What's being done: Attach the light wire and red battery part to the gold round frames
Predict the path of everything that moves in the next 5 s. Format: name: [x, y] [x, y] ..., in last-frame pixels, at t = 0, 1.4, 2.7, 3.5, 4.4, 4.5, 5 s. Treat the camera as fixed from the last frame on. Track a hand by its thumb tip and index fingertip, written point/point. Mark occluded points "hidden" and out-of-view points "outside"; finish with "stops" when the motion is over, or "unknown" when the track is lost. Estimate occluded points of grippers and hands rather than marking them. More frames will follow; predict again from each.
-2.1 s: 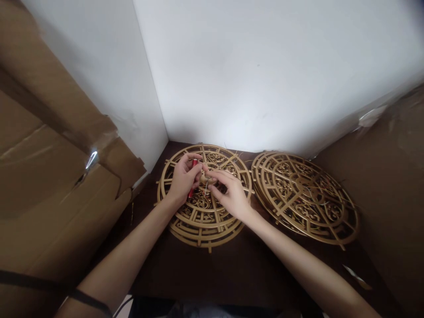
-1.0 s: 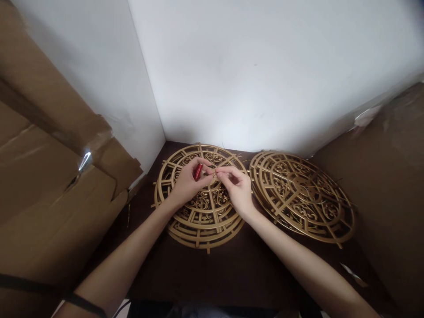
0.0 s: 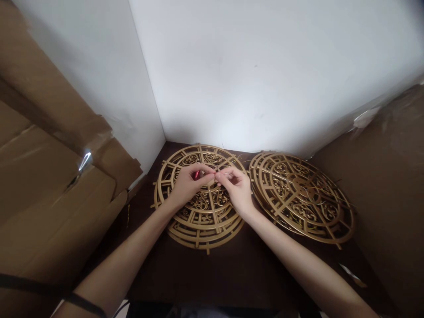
red battery pack: [197, 175] [197, 176] [199, 196] stops
left hand: [215, 175]/[215, 174] [216, 175]/[216, 175] [218, 176]/[218, 162] [219, 176]/[215, 171] [216, 174]/[211, 172] [214, 172]/[209, 172] [217, 177]/[212, 176]

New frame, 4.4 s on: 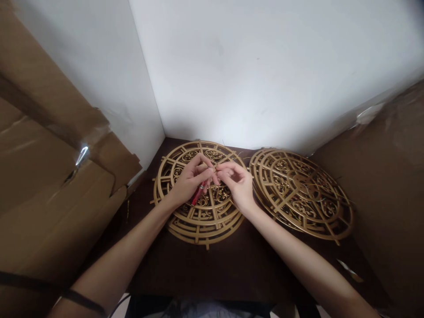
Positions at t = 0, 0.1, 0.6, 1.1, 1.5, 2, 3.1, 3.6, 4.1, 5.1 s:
red battery pack: [199, 192] [199, 193] [198, 195] [200, 196] [199, 196] [199, 196] [192, 184] [194, 179] stops
thin light wire: [216, 170] [216, 170] [215, 170] [216, 171] [217, 171] [217, 171] [211, 177] [198, 201] [201, 193] [195, 192]
left hand: [215, 170]/[210, 168] [214, 168]/[208, 168] [217, 173]/[212, 172] [219, 176]/[215, 171] [219, 176]/[215, 171] [219, 177]/[215, 172] [200, 158]/[192, 160] [197, 155]/[187, 159] [196, 155]/[185, 158] [202, 160]/[191, 161]
right hand: [218, 172]/[218, 168] [219, 172]/[218, 169] [216, 172]/[214, 168] [218, 172]/[216, 172] [218, 173]/[216, 172] [218, 172]/[216, 172] [214, 177]/[213, 175] [199, 204]/[199, 206] [203, 194]/[207, 199] [202, 200]/[193, 197]

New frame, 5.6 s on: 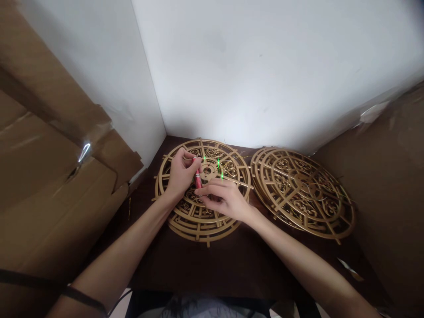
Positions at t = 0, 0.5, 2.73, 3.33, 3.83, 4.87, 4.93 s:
red battery pack: [198, 178] [198, 179] [195, 182] [195, 182] [197, 180] [203, 171] [203, 171]
thin light wire: [197, 191] [197, 191] hidden hidden [216, 166] [220, 173] [220, 173]
left hand: [203, 158]/[193, 159] [203, 159]/[193, 160] [203, 157]/[193, 161] [206, 158]/[195, 161] [203, 154]/[200, 151] [219, 173]/[222, 172] [220, 173]/[221, 172]
right hand: [203, 198]/[195, 197] [201, 198]/[198, 201] [237, 209]/[228, 201] [220, 174]/[213, 169] [222, 171]/[215, 167] [217, 178]/[226, 177] [215, 179]/[225, 178]

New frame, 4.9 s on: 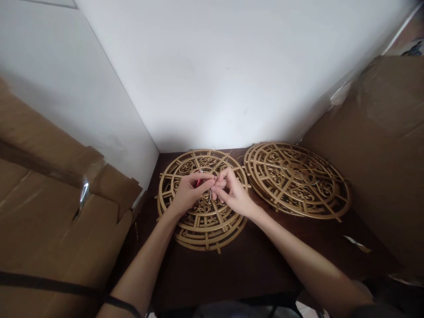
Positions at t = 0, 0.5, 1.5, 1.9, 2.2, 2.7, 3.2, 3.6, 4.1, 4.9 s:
red battery pack: [199, 183] [196, 188] [199, 188] [198, 185] [196, 182] [191, 189] [197, 182] stops
left hand: [215, 182]/[217, 180] [213, 179]/[212, 179] [219, 189]/[222, 189] [222, 192]/[223, 190] [213, 180]/[212, 180] [206, 175]/[205, 175] [214, 180]/[213, 179] stops
right hand: [213, 188]/[221, 184] [214, 183]/[216, 186] [212, 190]/[220, 199] [212, 190]/[215, 193] [213, 188]/[213, 189] [217, 182]/[213, 188] [217, 181]/[214, 180] [221, 179]/[216, 181] [222, 183]/[217, 182] [217, 183]/[216, 185]

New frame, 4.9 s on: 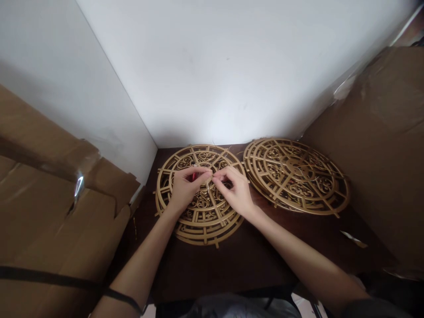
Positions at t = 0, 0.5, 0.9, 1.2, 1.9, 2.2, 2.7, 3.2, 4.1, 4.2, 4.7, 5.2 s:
red battery pack: [194, 177] [195, 177] [196, 179] [199, 185] [209, 174] [209, 174] [209, 176] [207, 177] [193, 190] stops
thin light wire: [213, 177] [216, 175] [218, 174] [219, 172] [215, 174] [214, 174] [214, 174] [213, 175] [211, 181] [207, 186] [195, 200] [195, 205]
left hand: [211, 174]/[210, 172] [213, 176]/[212, 174] [215, 178]/[215, 176] [205, 171]/[211, 163] [215, 176]/[213, 165] [215, 177]/[214, 168] [215, 177]/[215, 172] [214, 175]/[212, 173] [202, 167]/[197, 166] [201, 166]/[195, 165] [196, 163]/[189, 167] [194, 163]/[188, 167]
right hand: [216, 179]/[214, 180] [221, 175]/[219, 178] [221, 171]/[219, 172] [221, 171]/[220, 170] [218, 175]/[216, 173] [217, 175]/[215, 175] [217, 176]/[215, 175] [214, 179]/[215, 174] [217, 183]/[212, 181] [212, 191]/[205, 189] [201, 205]/[194, 204] [198, 208]/[197, 207]

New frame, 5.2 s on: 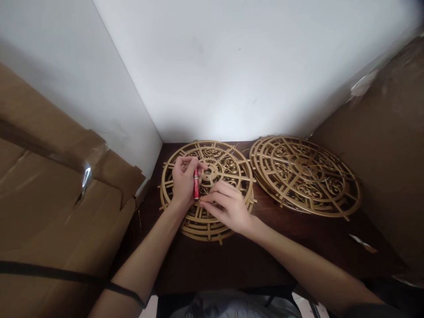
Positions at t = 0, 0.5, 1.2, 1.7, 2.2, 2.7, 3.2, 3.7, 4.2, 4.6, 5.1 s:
red battery pack: [196, 185] [197, 185] [202, 188] [202, 189] [202, 188] [203, 190] [204, 191] [204, 189] [205, 189] [204, 189] [198, 183]
thin light wire: [199, 201] [200, 200] [205, 203] [205, 203] [205, 203] [205, 204] [204, 202] [203, 202] [203, 202] [203, 203] [205, 190]
left hand: [200, 158]/[193, 162] [201, 158]/[194, 162] [202, 160]/[196, 163] [202, 160]/[196, 163] [203, 161]/[197, 162] [206, 162]/[199, 164] [208, 163]/[200, 166] [209, 163]/[201, 165] [208, 163]/[200, 165] [208, 162]/[201, 165] [200, 156]/[194, 162]
right hand: [203, 204]/[201, 203] [202, 202]/[204, 203] [206, 200]/[212, 208] [207, 201]/[214, 210] [207, 201]/[214, 210] [208, 204]/[212, 206] [207, 205]/[201, 203] [207, 205]/[203, 210] [207, 205]/[205, 212] [207, 205]/[203, 211] [214, 195]/[206, 189]

